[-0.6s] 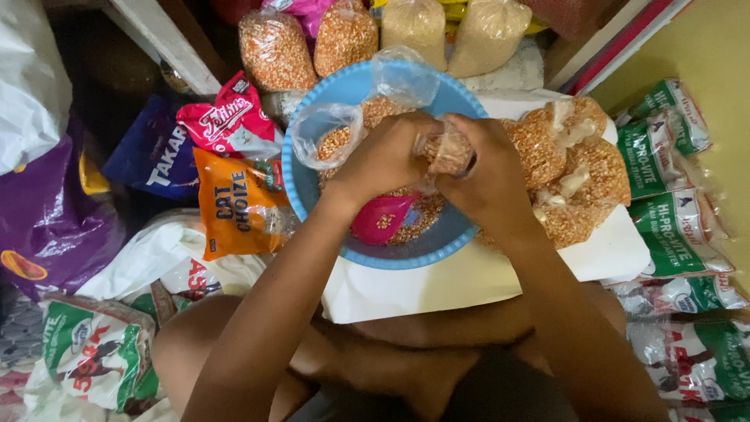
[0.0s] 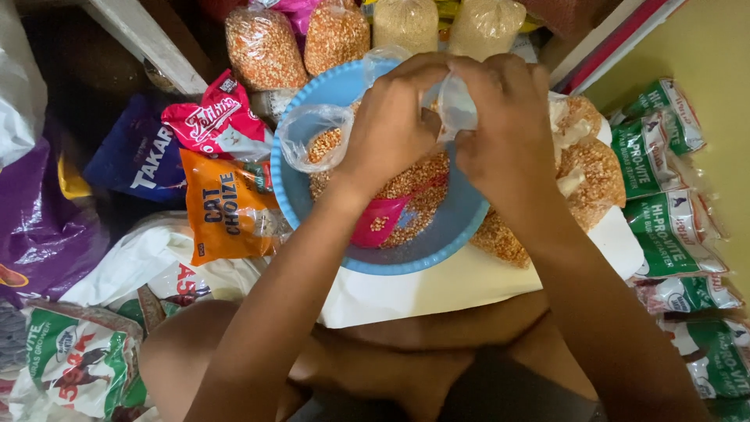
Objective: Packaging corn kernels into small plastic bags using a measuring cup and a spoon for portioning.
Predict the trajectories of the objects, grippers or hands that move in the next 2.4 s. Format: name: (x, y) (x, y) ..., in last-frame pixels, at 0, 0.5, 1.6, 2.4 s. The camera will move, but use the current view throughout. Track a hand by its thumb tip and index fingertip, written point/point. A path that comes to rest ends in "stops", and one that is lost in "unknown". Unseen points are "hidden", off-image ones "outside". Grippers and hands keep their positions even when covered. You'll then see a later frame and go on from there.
clear plastic measuring cup: (461, 105) (472, 135) (315, 200) (314, 189)
pink plastic scoop: (380, 220) (380, 220) (386, 199) (407, 186)
left hand: (419, 117)/(453, 71) (434, 124)/(421, 74) (359, 233)/(318, 148) (350, 219)/(313, 143)
right hand: (479, 129)/(449, 60) (448, 175)/(502, 110) (417, 194)/(417, 187) (415, 193)/(427, 187)

